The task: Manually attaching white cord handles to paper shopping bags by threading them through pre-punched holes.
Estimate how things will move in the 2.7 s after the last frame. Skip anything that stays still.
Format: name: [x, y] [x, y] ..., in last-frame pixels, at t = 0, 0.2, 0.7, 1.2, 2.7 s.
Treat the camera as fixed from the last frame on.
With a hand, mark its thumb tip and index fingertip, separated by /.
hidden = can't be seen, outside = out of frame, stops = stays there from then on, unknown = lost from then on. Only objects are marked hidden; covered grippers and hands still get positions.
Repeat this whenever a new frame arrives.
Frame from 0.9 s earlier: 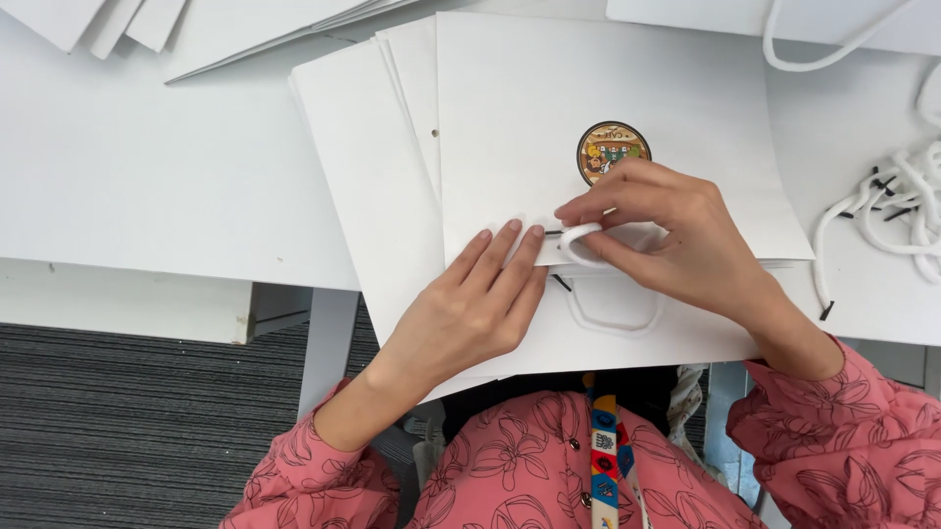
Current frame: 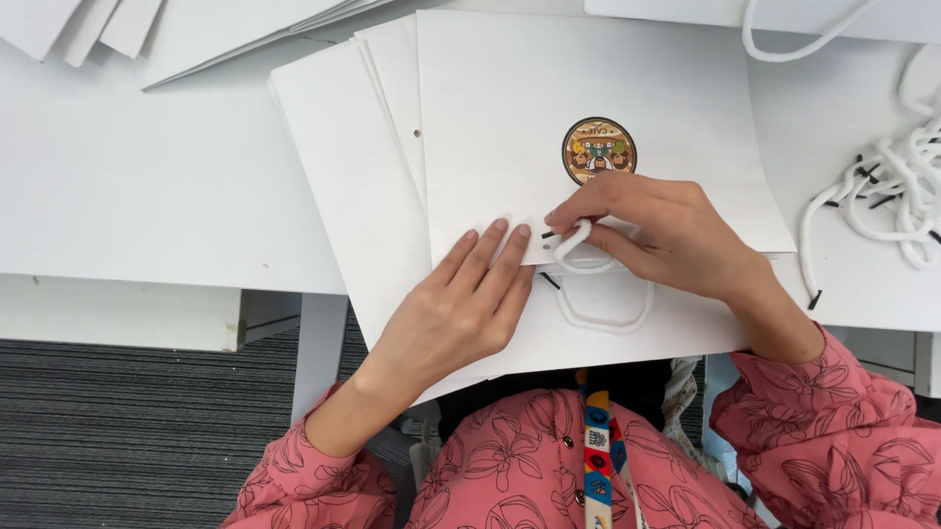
white cord handle with black tips: [579, 235] [580, 235] [569, 231] [595, 189] [625, 148]
left hand: [506, 286]/[515, 261] [506, 286]/[515, 261] [513, 273]/[523, 248] [490, 222]/[532, 208] [514, 297]/[522, 245]
right hand: [586, 234]/[561, 215] [587, 235]/[554, 217] [580, 234]/[552, 196] [581, 254]/[563, 266] [673, 196]/[667, 140]

